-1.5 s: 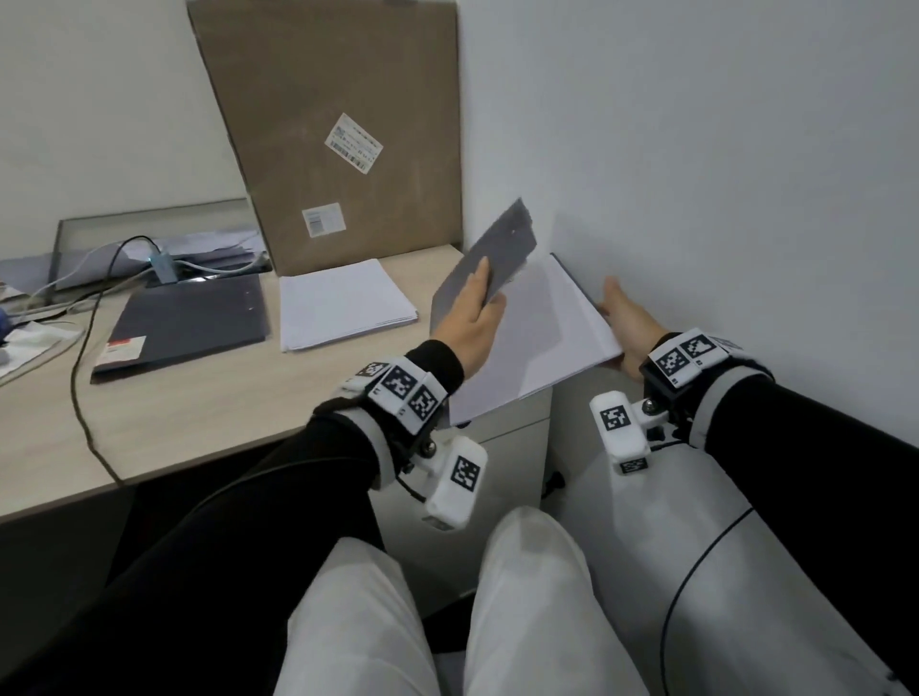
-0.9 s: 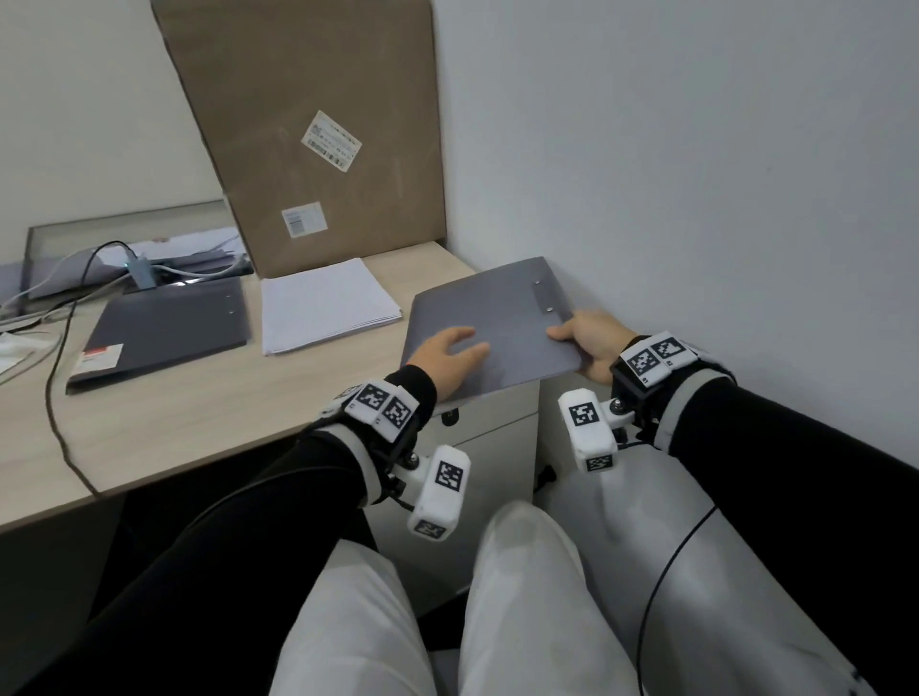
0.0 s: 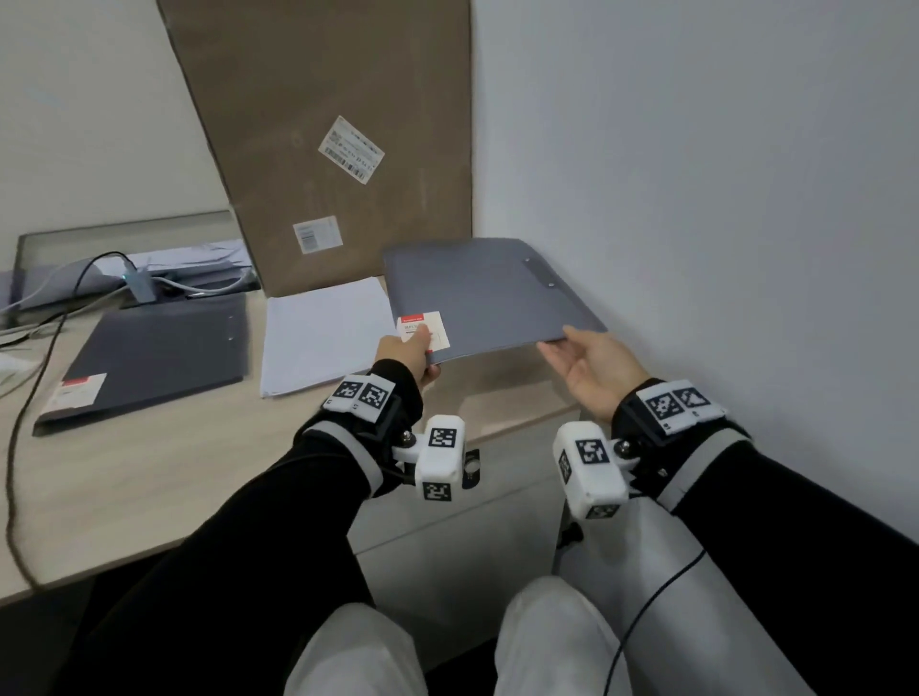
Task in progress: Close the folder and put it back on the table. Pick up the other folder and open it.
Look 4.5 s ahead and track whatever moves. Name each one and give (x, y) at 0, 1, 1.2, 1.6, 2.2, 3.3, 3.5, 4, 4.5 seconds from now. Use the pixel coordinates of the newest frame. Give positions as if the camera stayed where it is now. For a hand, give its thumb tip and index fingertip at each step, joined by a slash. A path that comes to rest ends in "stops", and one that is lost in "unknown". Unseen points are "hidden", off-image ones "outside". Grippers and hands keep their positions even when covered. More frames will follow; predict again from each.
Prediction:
gray clip folder: (485, 296) (458, 293) (468, 296) stops
gray clip folder: (152, 357) (152, 357) (152, 357) (152, 357) (158, 349) (274, 315) (376, 345) (503, 411) (451, 427)
left hand: (427, 332)/(427, 338) (426, 298)/(426, 311) (393, 303)/(395, 313) (197, 368)/(212, 371) (66, 408)/(41, 426) (161, 387)/(119, 358) (337, 430)/(285, 364) (454, 442)/(433, 433) (354, 292)/(387, 334)
right hand: (559, 326)/(552, 317) (488, 306)/(497, 315) (502, 300)/(503, 305) (360, 310)/(347, 310) (202, 374)/(228, 341) (353, 336)/(343, 309) (458, 373)/(443, 344) (594, 433)/(575, 405) (472, 269)/(430, 298)

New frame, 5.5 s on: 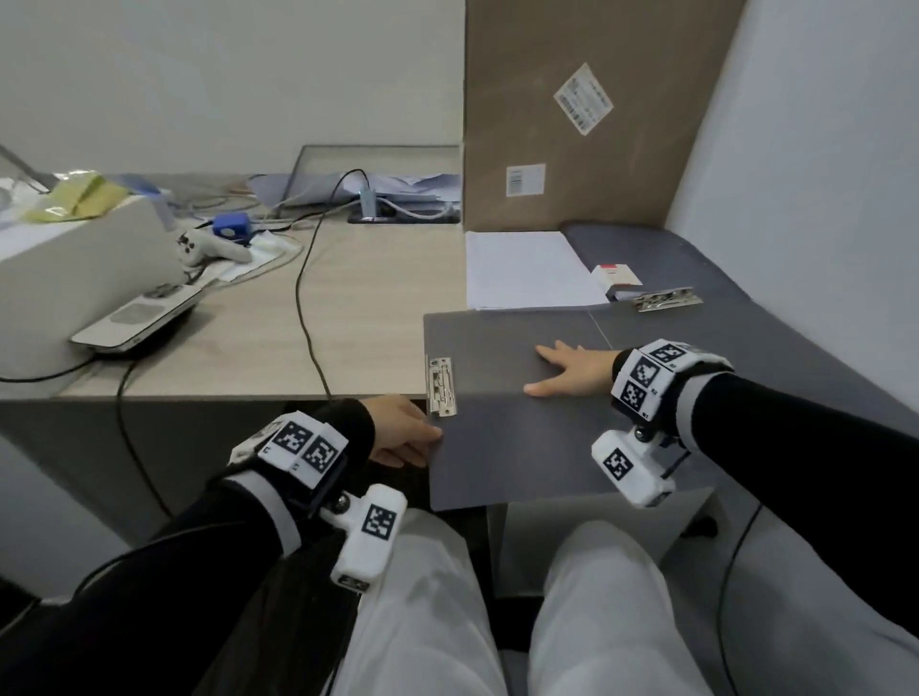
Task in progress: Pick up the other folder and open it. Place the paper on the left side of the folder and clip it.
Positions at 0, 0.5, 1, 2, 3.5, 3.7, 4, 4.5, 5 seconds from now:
gray clip folder: (632, 402) (632, 408) (629, 418) (614, 428) (601, 417) stops
left hand: (442, 430)/(441, 441) (460, 407)/(450, 355) (447, 335)/(436, 362) (590, 358)/(578, 331) (601, 373)/(591, 334) (607, 363)/(593, 324) (603, 336)/(592, 318) (497, 288)/(473, 277) (497, 268)/(478, 264)
right hand: (522, 388)/(541, 346) (533, 387)/(554, 338) (536, 394)/(553, 345) (637, 382)/(654, 349) (700, 334)/(699, 336) (651, 357)/(658, 343) (654, 351)/(664, 345) (584, 297)/(591, 282) (573, 293)/(585, 294)

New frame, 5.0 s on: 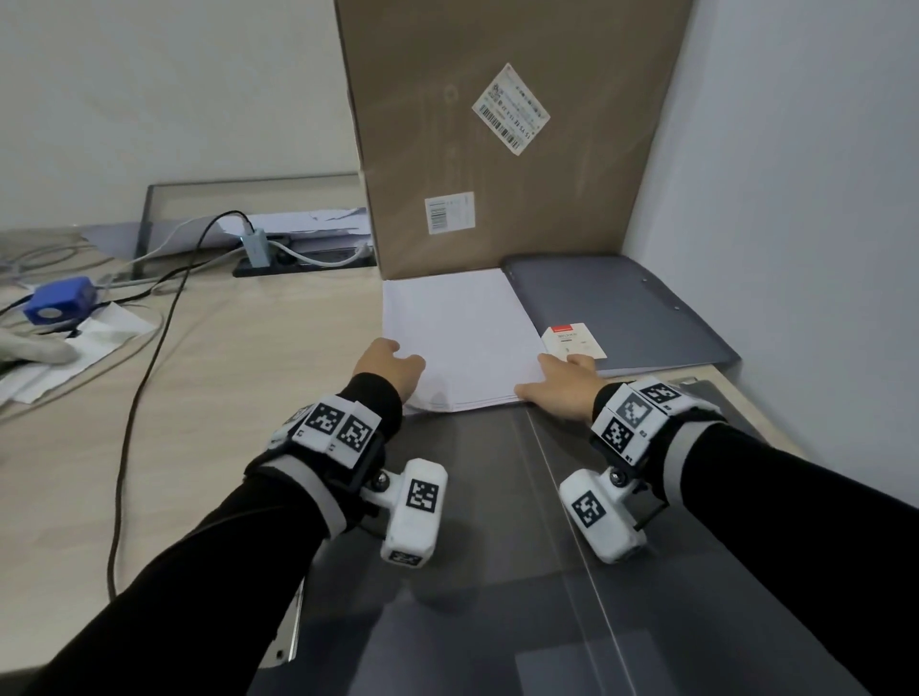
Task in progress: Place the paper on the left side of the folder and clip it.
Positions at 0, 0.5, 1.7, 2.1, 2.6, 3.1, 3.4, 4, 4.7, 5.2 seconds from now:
stack of white paper: (462, 340) (458, 327) (484, 325) (482, 340) (460, 345) (462, 364) (452, 364) (467, 353) (466, 507) (447, 502)
left hand: (415, 357)/(391, 345) (394, 354)/(390, 353) (398, 381)/(378, 364) (395, 329)/(359, 289) (377, 325)/(370, 299) (377, 346)/(371, 338) (380, 355)/(369, 324) (397, 398)/(389, 395) (290, 534)/(293, 513) (300, 486)/(275, 453)
right hand: (521, 383)/(536, 374) (524, 372)/(538, 367) (540, 395)/(549, 366) (544, 380)/(572, 335) (571, 332)/(580, 307) (632, 133)/(595, 196) (673, 95)/(632, 176) (551, 421)/(537, 383) (559, 540)/(560, 512) (542, 525)/(531, 498)

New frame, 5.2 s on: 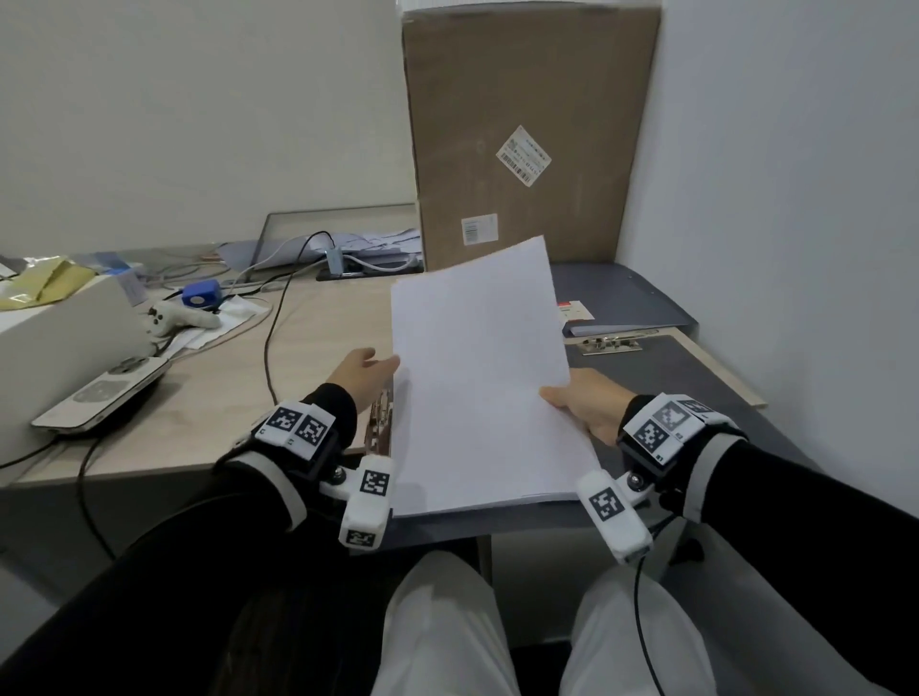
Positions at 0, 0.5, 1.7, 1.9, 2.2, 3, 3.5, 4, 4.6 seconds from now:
stack of white paper: (481, 385) (471, 298) (482, 408) (476, 417) (468, 426) (471, 432) (479, 442) (476, 451) (469, 453)
left hand: (398, 356)/(377, 351) (394, 278)/(397, 255) unknown
right hand: (541, 392)/(536, 387) (529, 327)/(522, 310) (545, 407)/(545, 402) (540, 413)/(542, 408) (534, 421)/(537, 416) (548, 443)/(547, 422) (508, 403)/(535, 367) (448, 448)/(458, 384) (447, 447)/(458, 384)

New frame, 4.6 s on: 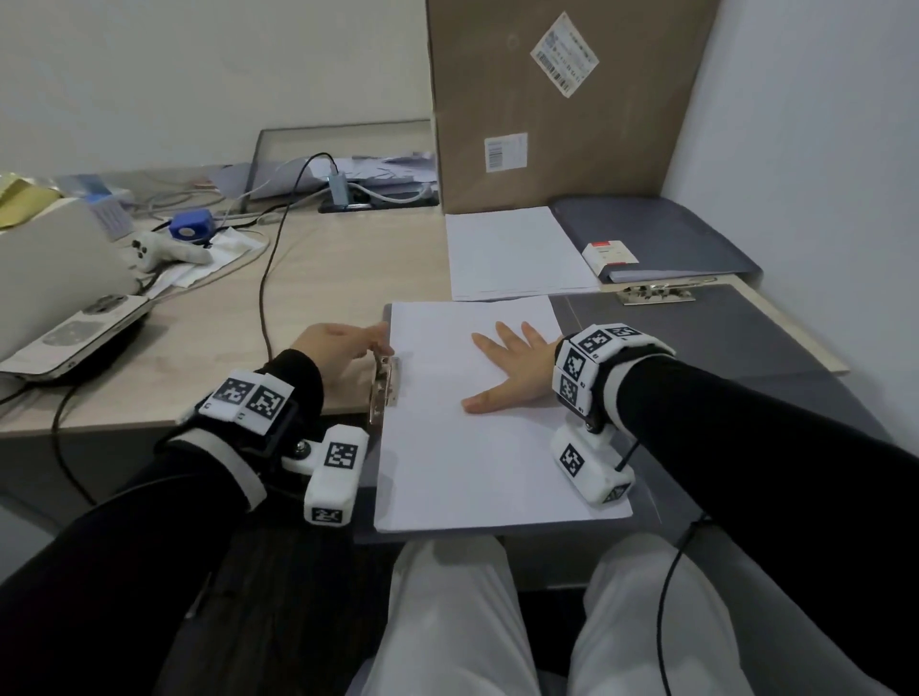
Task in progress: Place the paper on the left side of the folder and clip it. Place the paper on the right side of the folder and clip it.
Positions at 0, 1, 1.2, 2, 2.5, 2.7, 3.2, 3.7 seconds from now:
stack of white paper: (485, 408) (490, 405) (488, 405) (476, 441) stops
stack of white paper: (515, 253) (515, 253) (515, 253) (515, 253) (526, 216) (528, 212) (539, 112) (520, 163)
left hand: (387, 322)/(394, 352) (392, 417)/(380, 347) (388, 414)/(379, 347) (446, 277)/(432, 274) (475, 254)/(463, 265) (489, 257)/(477, 274) (455, 220)/(454, 201) (463, 242)/(467, 240)
right hand: (464, 409)/(477, 335) (463, 407)/(476, 334) (464, 405)/(477, 334) (580, 255)/(580, 239) (560, 271)/(571, 265) (565, 269)/(573, 258) (576, 172)/(587, 186) (558, 244)/(555, 240)

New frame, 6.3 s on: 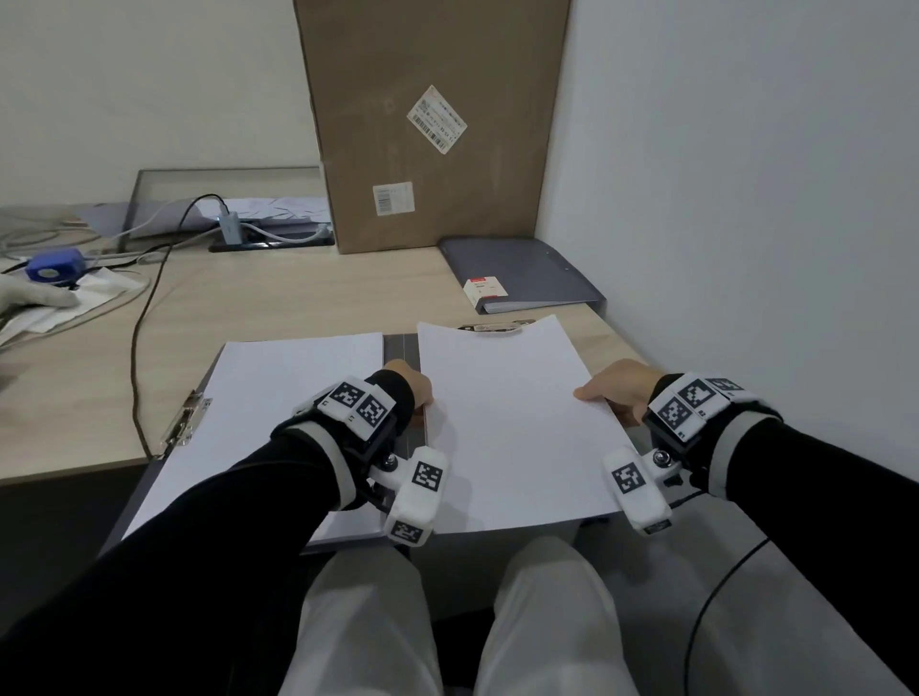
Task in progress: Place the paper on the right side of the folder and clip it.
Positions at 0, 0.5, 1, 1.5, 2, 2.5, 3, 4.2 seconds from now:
stack of white paper: (514, 419) (512, 419) (516, 420) (512, 418) (509, 424) (513, 442) (507, 446) (513, 440)
left hand: (420, 398)/(420, 408) (473, 413)/(448, 367) (493, 551)/(495, 434) (496, 546)/(488, 434) (494, 392)/(475, 344) (519, 332)/(509, 307) (523, 309)/(527, 295) (445, 330)/(444, 320)
right hand: (570, 402)/(585, 405) (588, 396)/(600, 375) (594, 426)/(592, 445) (579, 426)/(576, 428) (551, 367)/(577, 338) (513, 368)/(549, 331) stops

